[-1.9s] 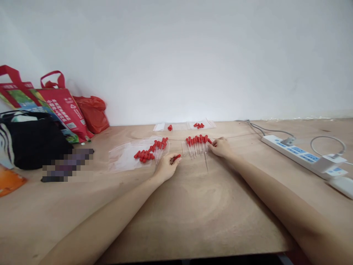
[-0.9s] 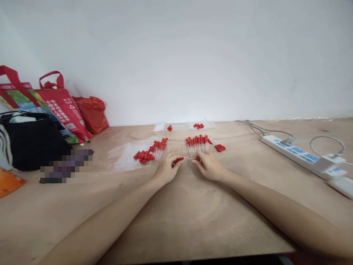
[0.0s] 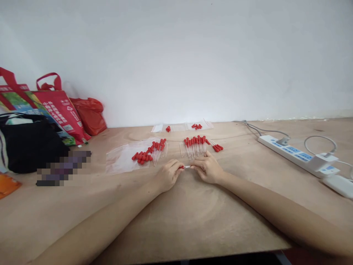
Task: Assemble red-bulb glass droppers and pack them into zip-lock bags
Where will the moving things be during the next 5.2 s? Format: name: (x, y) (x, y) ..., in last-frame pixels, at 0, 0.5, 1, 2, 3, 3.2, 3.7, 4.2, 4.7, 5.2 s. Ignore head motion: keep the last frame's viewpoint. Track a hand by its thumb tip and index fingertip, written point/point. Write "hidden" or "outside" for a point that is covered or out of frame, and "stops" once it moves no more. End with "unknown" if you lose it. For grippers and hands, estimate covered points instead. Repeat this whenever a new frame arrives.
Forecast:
red rubber bulb: (181, 167) (182, 171) (177, 164) (179, 168) (208, 146) (212, 143) (211, 140) hidden hidden hidden
clear glass dropper tube: (189, 167) (188, 170) (188, 164) (188, 167) (209, 149) hidden hidden hidden hidden hidden
left hand: (183, 169)/(185, 171) (186, 173)/(184, 176) (181, 166)/(181, 165) (180, 168)/(178, 177) (172, 164)/(172, 160) (172, 164)/(172, 161) (172, 164)/(171, 162) (172, 163)/(171, 162) (176, 162)/(175, 160) (203, 146)/(201, 146)
right hand: (193, 167)/(191, 169) (192, 171)/(194, 178) (193, 165)/(192, 168) (193, 167)/(193, 169) (207, 143)/(208, 148) (209, 142)/(210, 147) (208, 142)/(209, 144) (204, 143)/(203, 144) (212, 146)/(212, 146) (216, 152)/(212, 149)

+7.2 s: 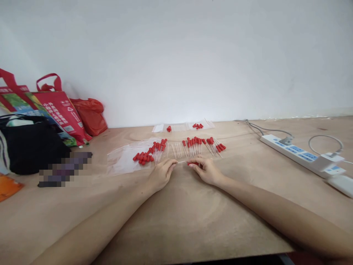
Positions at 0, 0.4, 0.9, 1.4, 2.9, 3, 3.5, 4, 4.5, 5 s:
red rubber bulb: (191, 163) (190, 163) (192, 166) (192, 172) (226, 142) (226, 142) hidden hidden hidden hidden
clear glass dropper tube: (180, 162) (181, 163) (184, 166) (184, 172) (217, 140) (219, 141) hidden hidden hidden hidden
glass dropper with red bulb: hidden hidden (196, 160) (196, 160) (196, 160) (196, 160) (198, 160) (216, 146) hidden hidden
left hand: (174, 165)/(178, 165) (176, 167)/(181, 166) (175, 169)/(184, 166) (174, 172)/(185, 171) (177, 170)/(180, 163) (177, 170)/(179, 164) (174, 168)/(174, 164) (171, 166)/(171, 164) stops
right hand: (191, 165)/(187, 163) (190, 166)/(188, 166) (190, 168)/(187, 169) (189, 175)/(187, 174) (220, 141)/(221, 143) (222, 143)/(223, 145) (207, 156)/(208, 155) (214, 146)/(215, 149) (203, 144)/(205, 145) (198, 146)/(199, 149)

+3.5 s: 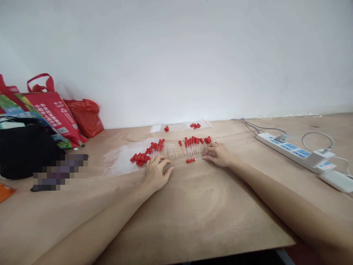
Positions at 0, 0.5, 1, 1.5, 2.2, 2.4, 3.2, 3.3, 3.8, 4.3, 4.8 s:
glass dropper with red bulb: (195, 160) (213, 145) hidden hidden hidden hidden hidden hidden hidden hidden hidden
red rubber bulb: hidden hidden hidden hidden hidden hidden (145, 147) (143, 147) (172, 163) (174, 165) (175, 169)
clear glass dropper tube: hidden hidden hidden hidden hidden hidden (202, 152) (205, 155) (195, 158) (185, 165) (184, 168)
left hand: (172, 168)/(172, 165) (169, 167)/(169, 164) (169, 166)/(169, 164) (169, 166)/(169, 165) (156, 158)/(153, 153) (152, 154)/(149, 151) (149, 148)/(147, 149) (147, 147)/(145, 147) (173, 165)/(171, 161) (176, 168)/(177, 163) (178, 170)/(180, 171)
right hand: (205, 155)/(206, 155) (212, 145)/(213, 148) (201, 144)/(203, 144) (196, 145)/(197, 149) (194, 147)/(195, 149) (196, 148)/(195, 150) (204, 145)/(208, 149) (203, 147)/(208, 151) (197, 157)/(196, 159) (189, 168)/(186, 166) (191, 169)/(185, 168)

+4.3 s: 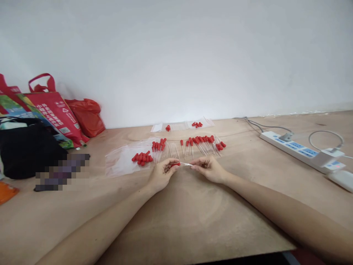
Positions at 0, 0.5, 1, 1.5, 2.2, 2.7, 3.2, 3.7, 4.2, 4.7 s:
red rubber bulb: (176, 165) (177, 169) (180, 173) (178, 168) (206, 138) hidden hidden hidden hidden hidden
red rubber bulb: hidden hidden hidden hidden hidden hidden hidden hidden (146, 155) (172, 169)
left hand: (178, 167)/(179, 163) (180, 169)/(182, 170) (182, 173)/(184, 175) (178, 169)/(182, 166) (170, 167)/(171, 163) (163, 161)/(161, 154) (154, 159)/(149, 157) (152, 159)/(148, 158) (148, 155)/(147, 157) (173, 171)/(176, 166)
right hand: (191, 168)/(188, 166) (193, 168)/(187, 168) (192, 171)/(188, 173) (188, 171)/(185, 173) (204, 142)/(206, 142) (190, 146)/(193, 149) (189, 147)/(192, 148) (185, 145)/(189, 148) (192, 147)/(194, 149) (200, 161)/(193, 159)

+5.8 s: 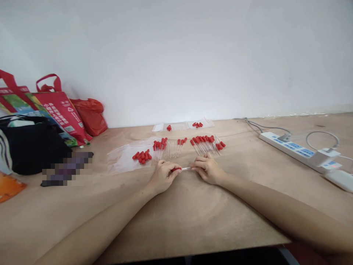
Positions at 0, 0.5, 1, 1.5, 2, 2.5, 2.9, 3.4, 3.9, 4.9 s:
red rubber bulb: (177, 169) (178, 170) (177, 168) (201, 134) hidden hidden hidden hidden hidden hidden
clear glass dropper tube: (187, 169) (187, 169) (186, 168) (206, 143) hidden hidden hidden hidden hidden hidden
red rubber bulb: hidden hidden hidden hidden hidden hidden (152, 157) (152, 156) (165, 154) (175, 164)
clear glass dropper tube: hidden hidden hidden hidden hidden hidden hidden hidden (190, 159) (185, 165)
left hand: (180, 169)/(182, 171) (181, 172)/(182, 173) (180, 169)/(182, 171) (154, 157)/(151, 150) (161, 163)/(154, 154) (151, 158)/(148, 152) (155, 159)/(156, 155) (155, 158)/(155, 159) (162, 156)/(163, 154) (177, 165)/(180, 164)
right hand: (193, 169)/(192, 171) (192, 169)/(192, 174) (188, 169)/(188, 174) (204, 142)/(204, 144) (204, 143)/(206, 143) (176, 148)/(176, 147) (183, 149)/(184, 148) (186, 151)/(187, 150) (197, 161)/(192, 159) (190, 168)/(185, 167)

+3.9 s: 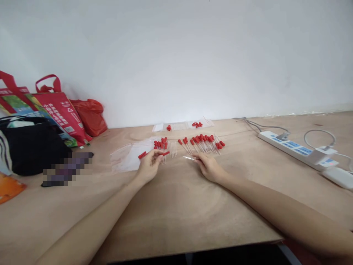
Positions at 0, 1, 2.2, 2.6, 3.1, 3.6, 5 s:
red rubber bulb: (165, 154) (175, 163) (176, 167) (198, 139) hidden hidden hidden
clear glass dropper tube: (190, 158) (185, 164) (187, 169) (200, 146) hidden hidden hidden
red rubber bulb: hidden hidden hidden hidden (154, 157) (157, 154) (177, 161)
clear glass dropper tube: hidden hidden hidden hidden hidden (175, 151) (187, 163)
left hand: (162, 156)/(163, 153) (178, 164)/(180, 163) (177, 168)/(179, 160) (158, 161)/(151, 155) (159, 159)/(153, 159) (159, 157)/(157, 156) (180, 163)/(180, 162)
right hand: (197, 160)/(192, 159) (190, 167)/(185, 166) (189, 169)/(188, 171) (197, 144)/(198, 143) (178, 145)/(182, 148) (176, 146)/(178, 148) (193, 167)/(189, 167)

